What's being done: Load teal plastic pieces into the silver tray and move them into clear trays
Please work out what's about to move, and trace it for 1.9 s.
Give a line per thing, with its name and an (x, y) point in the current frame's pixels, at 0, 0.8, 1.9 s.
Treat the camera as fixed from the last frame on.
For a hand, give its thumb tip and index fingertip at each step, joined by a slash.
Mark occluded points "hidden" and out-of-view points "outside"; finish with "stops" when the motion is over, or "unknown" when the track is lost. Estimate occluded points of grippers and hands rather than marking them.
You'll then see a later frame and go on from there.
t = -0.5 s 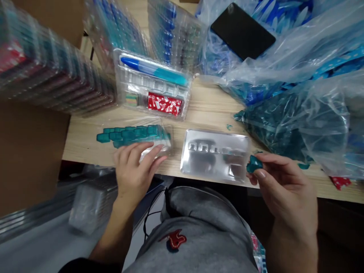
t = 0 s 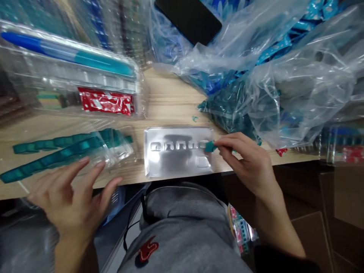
small teal plastic piece: (210, 146) (210, 172) (218, 147)
left hand: (121, 177)/(102, 163) (184, 185)/(193, 173) (178, 174)/(190, 170)
right hand: (217, 148)/(210, 145) (205, 181)/(207, 161) (219, 153)/(212, 140)

